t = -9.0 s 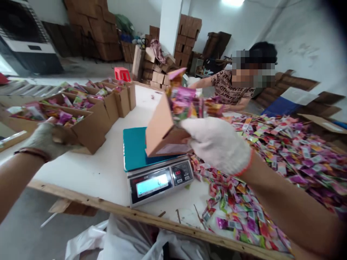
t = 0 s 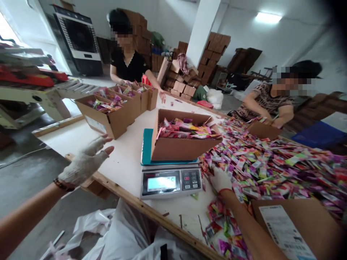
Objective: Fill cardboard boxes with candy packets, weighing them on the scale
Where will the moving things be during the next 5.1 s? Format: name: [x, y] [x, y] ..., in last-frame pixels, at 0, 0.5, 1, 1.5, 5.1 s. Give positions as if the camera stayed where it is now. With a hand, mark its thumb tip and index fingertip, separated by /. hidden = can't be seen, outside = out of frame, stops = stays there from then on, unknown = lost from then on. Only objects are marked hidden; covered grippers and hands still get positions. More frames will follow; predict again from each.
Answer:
cardboard box of candy: [263, 130] [263, 130] [263, 130] [263, 130] [183, 138]
left hand: [115, 148]/[114, 140] [184, 117]/[186, 115] [208, 121]/[205, 126] [214, 126]/[210, 129] [123, 115]/[124, 104]

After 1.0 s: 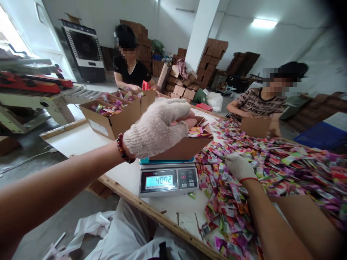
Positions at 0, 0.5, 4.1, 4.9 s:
cardboard box of candy: [255, 126] [255, 126] [176, 138] [179, 141]
left hand: [192, 121]/[191, 125] [199, 125]/[196, 128] [122, 117]/[123, 108] [185, 111]/[184, 110]
right hand: [227, 161]/[226, 164] [231, 163]/[229, 164] [184, 119]/[193, 105] [232, 99]/[236, 101]

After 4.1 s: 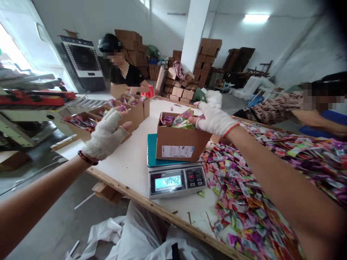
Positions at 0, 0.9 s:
left hand: [130, 124]/[129, 115] [189, 113]/[187, 111]
right hand: [187, 120]/[194, 105] [232, 97]/[236, 99]

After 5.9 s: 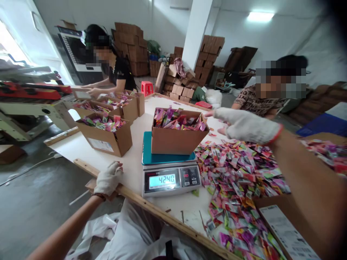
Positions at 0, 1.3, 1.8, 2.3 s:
small bunch of candy packets: hidden [183, 106] [188, 117] [244, 101]
left hand: [120, 169]/[121, 166] [121, 170]/[123, 170] [188, 128]/[179, 132] [130, 118]/[135, 118]
right hand: [218, 130]/[203, 116] [185, 96]/[193, 105] [183, 112]/[187, 117] [245, 100]/[247, 104]

